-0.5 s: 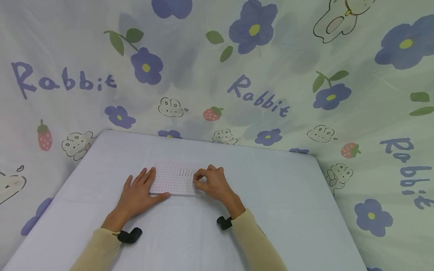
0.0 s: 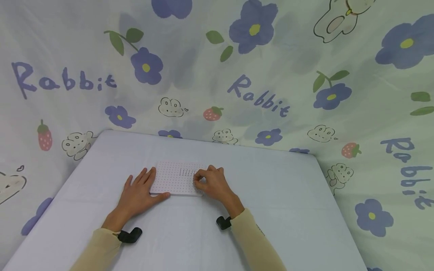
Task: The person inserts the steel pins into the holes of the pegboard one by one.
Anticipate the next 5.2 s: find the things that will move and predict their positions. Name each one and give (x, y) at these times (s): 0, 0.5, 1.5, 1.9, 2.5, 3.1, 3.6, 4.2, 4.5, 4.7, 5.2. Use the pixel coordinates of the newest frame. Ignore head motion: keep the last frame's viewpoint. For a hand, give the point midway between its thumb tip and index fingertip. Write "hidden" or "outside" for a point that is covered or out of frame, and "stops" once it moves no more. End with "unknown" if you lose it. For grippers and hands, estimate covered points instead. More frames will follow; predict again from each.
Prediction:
thin steel pin: hidden hidden (213, 184) (213, 184) (215, 185) (215, 184) (214, 185) (204, 166) (196, 176) (193, 184) (192, 186)
right hand: (187, 183) (188, 184) (207, 178) (207, 182) (207, 183) (210, 186) (209, 184) (197, 170) (189, 174) (186, 178) (185, 182)

